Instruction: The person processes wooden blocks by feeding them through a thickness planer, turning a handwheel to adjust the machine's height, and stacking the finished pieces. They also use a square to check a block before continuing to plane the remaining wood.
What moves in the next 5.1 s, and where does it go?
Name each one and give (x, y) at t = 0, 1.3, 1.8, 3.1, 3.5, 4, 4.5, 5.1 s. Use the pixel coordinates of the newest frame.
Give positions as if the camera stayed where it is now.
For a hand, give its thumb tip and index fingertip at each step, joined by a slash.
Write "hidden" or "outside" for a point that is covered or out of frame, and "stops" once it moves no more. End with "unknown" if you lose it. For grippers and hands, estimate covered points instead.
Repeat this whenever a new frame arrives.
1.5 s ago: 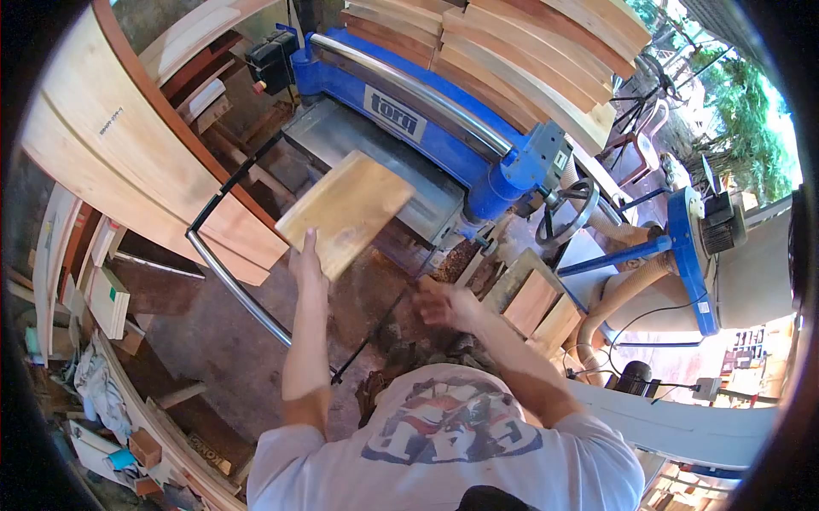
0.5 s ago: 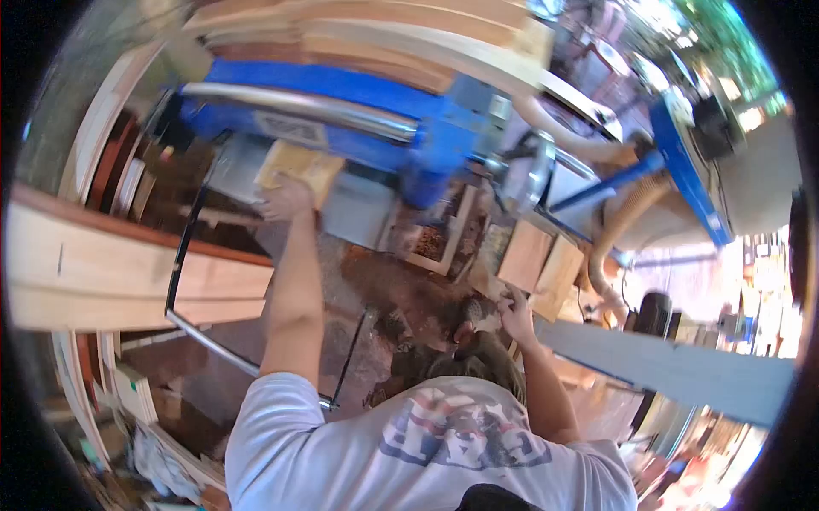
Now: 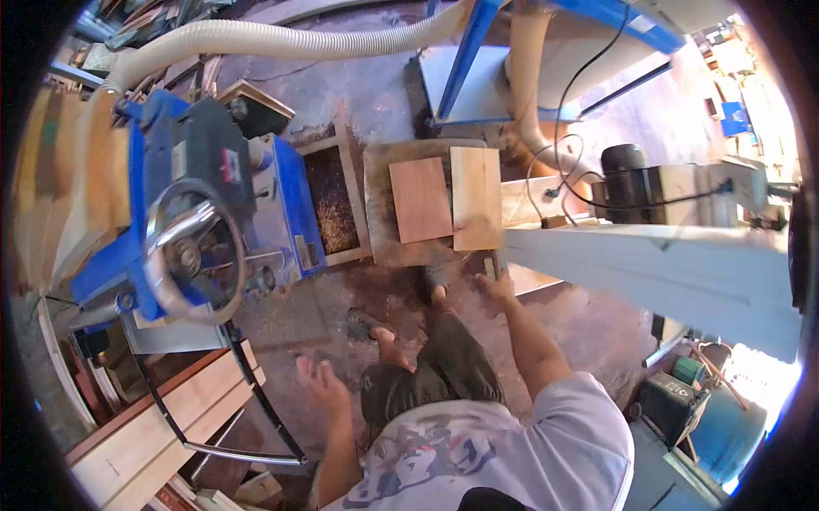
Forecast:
pinkish wooden block: (421, 199) (416, 266) (206, 480) (152, 349) (145, 342) (134, 384) (139, 370) (139, 370)
long pale yellow wooden block: (476, 198) (479, 213) (462, 280) (424, 310) (423, 294) (384, 349) (352, 386) (259, 502)
left hand: (324, 363)/(303, 356) (393, 316)/(388, 295) (241, 496)/(228, 492) (156, 353)/(165, 368) (146, 342)/(158, 359) (108, 351)/(106, 368) (216, 422)/(211, 424) outside/(326, 506)
right hand: (478, 273)/(498, 263) (491, 255)/(498, 252) (484, 306)/(491, 298) (455, 336)/(468, 330) (456, 330)/(468, 324) (441, 395)/(439, 368) (425, 432)/(419, 407) (312, 494)/(299, 475)

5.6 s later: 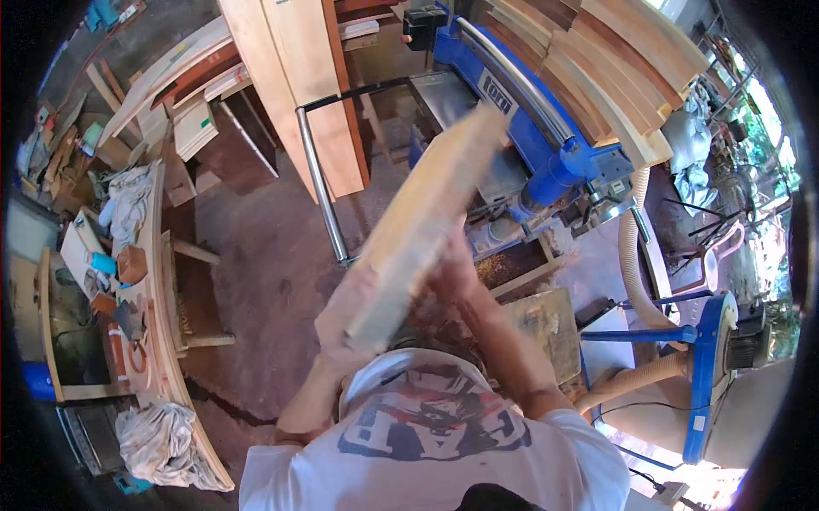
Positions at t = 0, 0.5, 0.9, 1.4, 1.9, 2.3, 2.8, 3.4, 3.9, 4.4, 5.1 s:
long pale yellow wooden block: (422, 224) (379, 139) (391, 126) (439, 105) (473, 103) (496, 80) (528, 97) (528, 97) (528, 97) (528, 97) hidden
left hand: (388, 326)/(369, 289) (352, 244)/(352, 208) (360, 191)/(359, 185) (393, 158)/(391, 155) (411, 126)/(406, 130) (428, 115)/(415, 125) (419, 125)/(405, 135) (327, 195)/(309, 191) stops
right hand: (446, 217)/(411, 215) (432, 173)/(409, 168) (427, 184)/(414, 180) (495, 249)/(481, 256) (515, 300)/(513, 306) (547, 318)/(550, 317) (646, 204)/(653, 199) (636, 206)/(644, 202) (641, 204)/(645, 201) (638, 211)/(644, 201) (639, 212)/(645, 203)

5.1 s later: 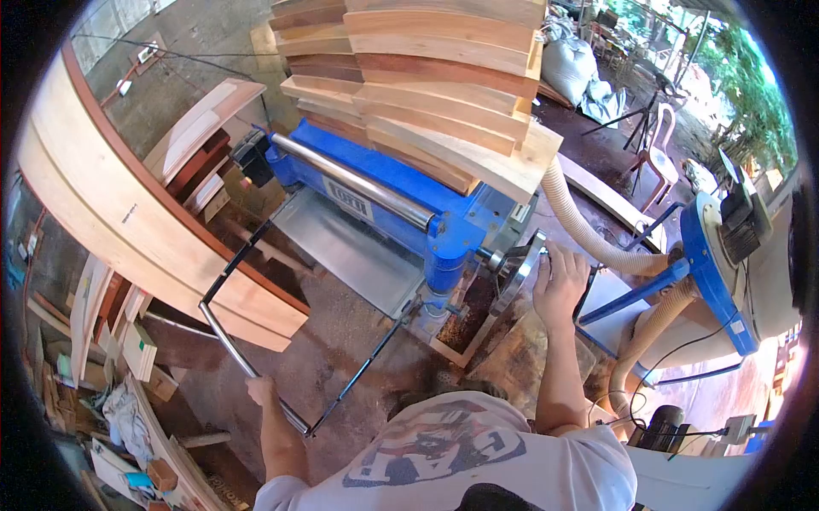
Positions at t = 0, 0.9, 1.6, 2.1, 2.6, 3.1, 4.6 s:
right hand: (548, 259)/(551, 242) (550, 262)/(553, 244) (552, 262)/(556, 242) (555, 259)/(557, 242) (551, 260)/(554, 240) (553, 260)/(556, 240) (526, 280)/(528, 271)

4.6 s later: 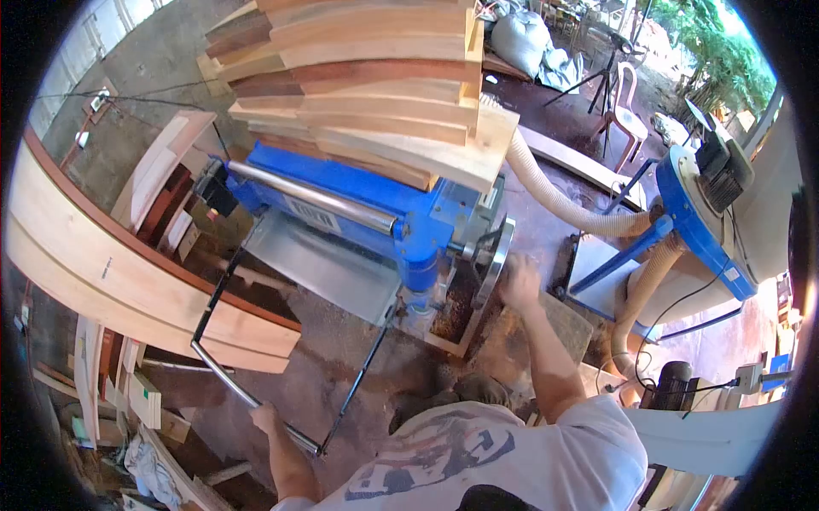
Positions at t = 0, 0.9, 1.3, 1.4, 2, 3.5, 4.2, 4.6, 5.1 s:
yellow combination square: hidden hidden (81, 359) (81, 359) (81, 359) (159, 354) (176, 385) (179, 390) (190, 386)
reddish-orange wooden block: outside outside outside outside hidden (289, 12) (228, 397) (233, 406) (243, 400)
left hand: (264, 401)/(255, 406) (299, 441)/(297, 435) (272, 443)/(272, 441) (264, 444)/(260, 444) (88, 368)/(86, 372) (146, 366)/(159, 353) (136, 410)/(147, 394) (136, 417)/(147, 401) (144, 413)/(155, 398)
right hand: (505, 266)/(506, 256) (521, 289)/(541, 269) (369, 240)/(383, 208) (322, 256)/(329, 225) (246, 395)/(247, 386) (370, 20)/outside (271, 495)/(269, 500) (279, 498)/outside (292, 493)/(280, 500)

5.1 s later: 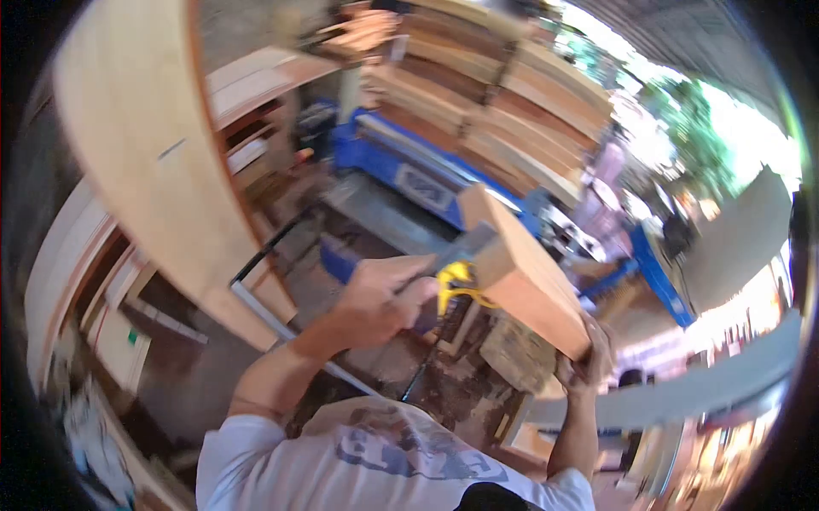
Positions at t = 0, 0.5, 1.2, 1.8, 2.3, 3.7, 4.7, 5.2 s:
yellow combination square: (450, 272) (93, 333) (65, 238) stops
reddish-orange wooden block: (525, 273) (396, 318) (369, 291) (407, 287) (494, 295) (415, 243) (437, 224) (445, 220)
left hand: (440, 286)/(448, 270) (85, 343)/(94, 342) (38, 252)/(36, 248) (384, 341)/(375, 324) (482, 368)/(456, 348) (382, 249)/(368, 257) (422, 203)/(392, 203) (438, 205)/(410, 199)
right hand: (565, 339)/(589, 322) (441, 335)/(439, 332) (384, 338)/(367, 333) (415, 334)/(418, 328) (500, 332)/(484, 318) (490, 309)/(493, 297) (640, 188)/(641, 173) (643, 198)/(647, 185)

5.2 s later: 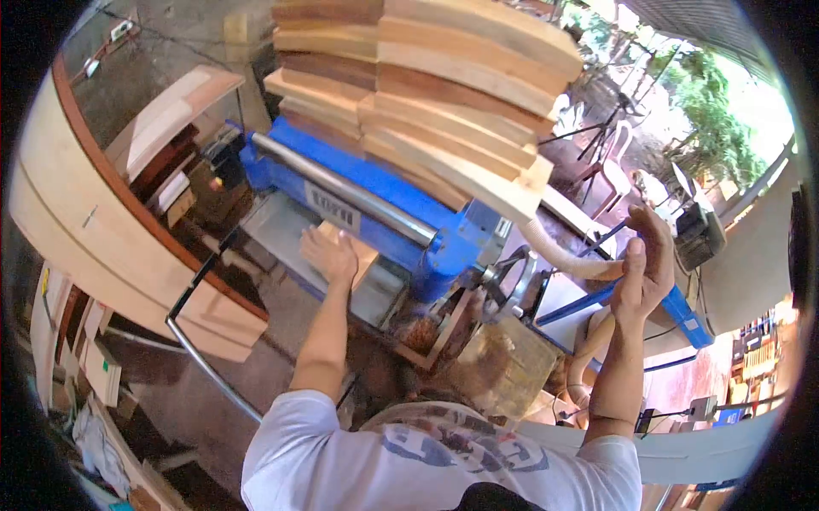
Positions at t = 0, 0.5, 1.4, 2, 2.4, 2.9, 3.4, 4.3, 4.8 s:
streaked tan wooden block: (484, 31) (484, 31) (476, 228) (298, 300) (300, 295) (283, 326) (276, 312) (327, 253) (332, 245)
left hand: (342, 232)/(310, 227) (329, 326)/(292, 323) (335, 251)/(378, 228) (242, 341)/(241, 331) (267, 309)/(266, 306) (290, 366)/(290, 359) (244, 333)/(238, 327) (296, 246)/(273, 263) (309, 234)/(284, 252)
right hand: (632, 237)/(644, 206) (576, 82)/(570, 23) (604, 275)/(613, 270) (446, 269)/(435, 226) (523, 315)/(533, 284) (521, 309)/(526, 287) (514, 296)/(527, 275) (513, 291)/(531, 268) (550, 122)/(578, 64)

